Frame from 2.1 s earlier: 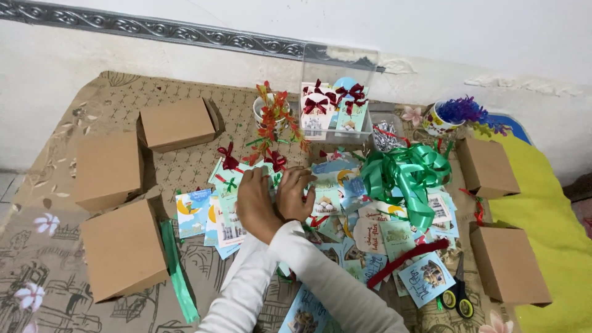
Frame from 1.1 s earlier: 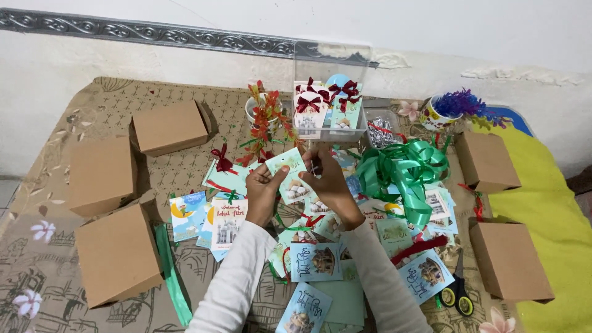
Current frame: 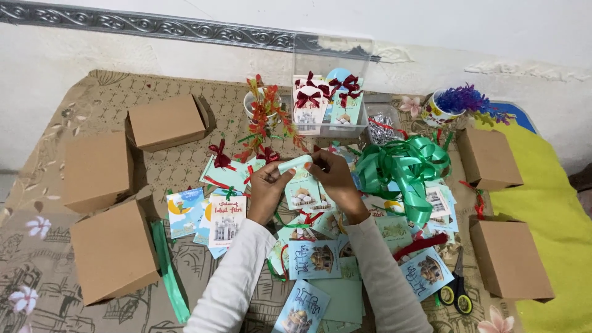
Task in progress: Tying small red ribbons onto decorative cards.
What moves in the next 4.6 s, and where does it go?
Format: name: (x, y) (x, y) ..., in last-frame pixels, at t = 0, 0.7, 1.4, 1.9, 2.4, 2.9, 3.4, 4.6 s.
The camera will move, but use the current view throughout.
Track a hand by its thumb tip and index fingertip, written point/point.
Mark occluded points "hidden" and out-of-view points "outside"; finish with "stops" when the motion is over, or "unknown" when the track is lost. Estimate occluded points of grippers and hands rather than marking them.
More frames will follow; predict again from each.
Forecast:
mint green greeting card with mosque picture: (300, 182) (310, 193) (310, 193) (310, 193) (310, 193) (310, 193) (310, 193) hidden
small green ribbon bow: hidden (274, 180) (274, 180) (296, 166) (290, 163) (292, 163) (290, 162) (287, 160)
left hand: (292, 170)/(291, 164) (233, 159)/(235, 156) (251, 160)/(248, 156) (288, 168)/(284, 155) (285, 166)/(279, 159) (287, 168)/(280, 158) (282, 165)/(281, 156) (279, 162)/(278, 157)
right hand: (309, 161)/(308, 168) (302, 168)/(301, 168) (286, 175)/(284, 173) (307, 164)/(306, 166) (314, 162)/(310, 158) (295, 175)/(301, 165) (313, 160)/(307, 161) (300, 169)/(300, 163)

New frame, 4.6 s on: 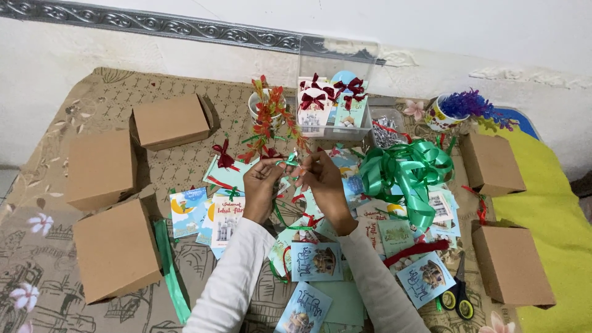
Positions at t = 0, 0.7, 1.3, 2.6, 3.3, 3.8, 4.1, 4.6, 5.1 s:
small green ribbon bow: (290, 161) (296, 164) (297, 166) stops
left hand: (283, 164)/(281, 158) (292, 169)/(290, 161) (292, 168)/(288, 162) (296, 173)/(291, 166) (296, 173)/(290, 166) (296, 173)/(289, 167) (294, 172)/(289, 166) (292, 170)/(286, 166) (300, 173)/(295, 165)

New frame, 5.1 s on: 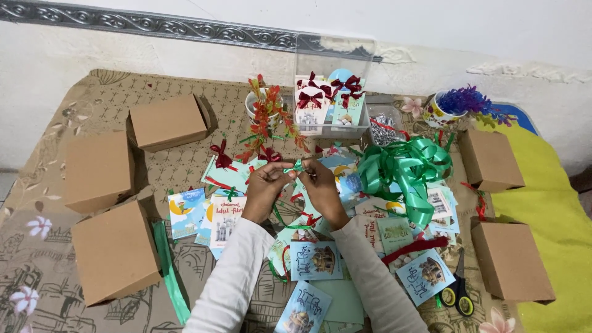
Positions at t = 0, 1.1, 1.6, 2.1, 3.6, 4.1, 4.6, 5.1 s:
mint green greeting card with mosque picture: hidden hidden hidden (320, 190) (309, 189) (307, 191) (304, 189) (302, 187)
small green ribbon bow: (296, 167) (294, 173) (294, 174) (325, 156) (314, 155) (313, 158) (306, 163) (302, 170)
left hand: (298, 173)/(294, 165) (295, 176)/(294, 172) (297, 175)/(297, 172) (309, 184)/(301, 168) (303, 176)/(291, 158) (302, 176)/(290, 158) (300, 175)/(289, 158) (294, 175)/(287, 158)
right hand: (300, 167)/(299, 174) (302, 173)/(303, 172) (303, 175)/(300, 174) (324, 159)/(330, 167) (311, 160)/(312, 159) (309, 160)/(310, 158) (301, 165)/(305, 164) (318, 170)/(304, 165)

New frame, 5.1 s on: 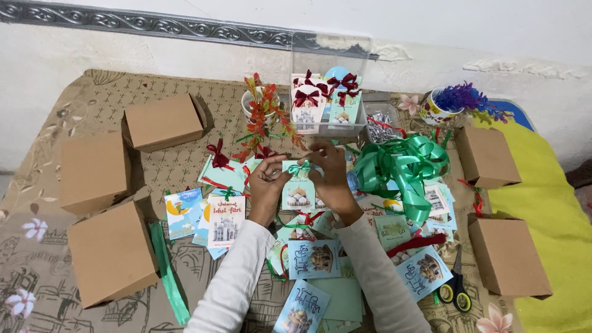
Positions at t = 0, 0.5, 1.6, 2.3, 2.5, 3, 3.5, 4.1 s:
right hand: (315, 168)/(301, 163) (295, 167)/(296, 164) (302, 172)/(297, 160) (302, 169)/(296, 164) (304, 168)/(297, 164) (307, 162)/(302, 162) (305, 165)/(303, 162) (311, 157)/(308, 149)

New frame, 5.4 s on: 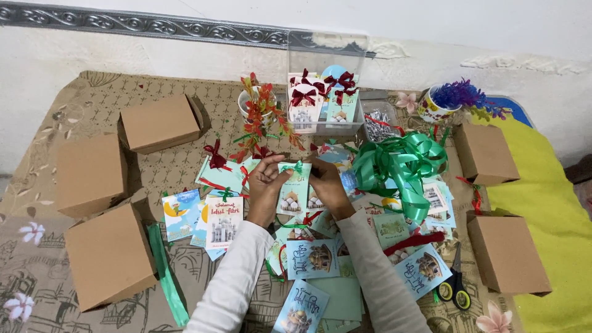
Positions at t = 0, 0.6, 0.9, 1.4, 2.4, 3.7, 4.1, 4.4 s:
small green ribbon bow: (297, 167) (291, 164) (292, 164) (291, 163) (290, 163) (286, 162) (293, 165) (292, 164)

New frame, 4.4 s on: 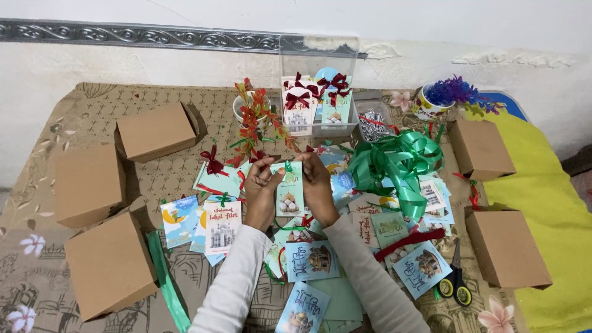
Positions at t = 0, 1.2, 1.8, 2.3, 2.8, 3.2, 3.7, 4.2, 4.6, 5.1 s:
mint green greeting card with mosque picture: (289, 189) (288, 189) (286, 189) (287, 186) (293, 185) (294, 185) (295, 185) (293, 185) (290, 183) (325, 151)
small green ribbon bow: (288, 167) (288, 168) (286, 167) (284, 166) (290, 166) (292, 166) (294, 167) (291, 168) (284, 165) (328, 136)
right hand: (294, 166)/(293, 161) (297, 171)/(284, 174) (289, 173)/(286, 168) (295, 165)/(284, 159) (290, 168)/(299, 157) (293, 166)/(293, 169) (297, 166)/(293, 165) (294, 170)/(292, 169) (302, 175)/(302, 177) (337, 150)/(339, 155)

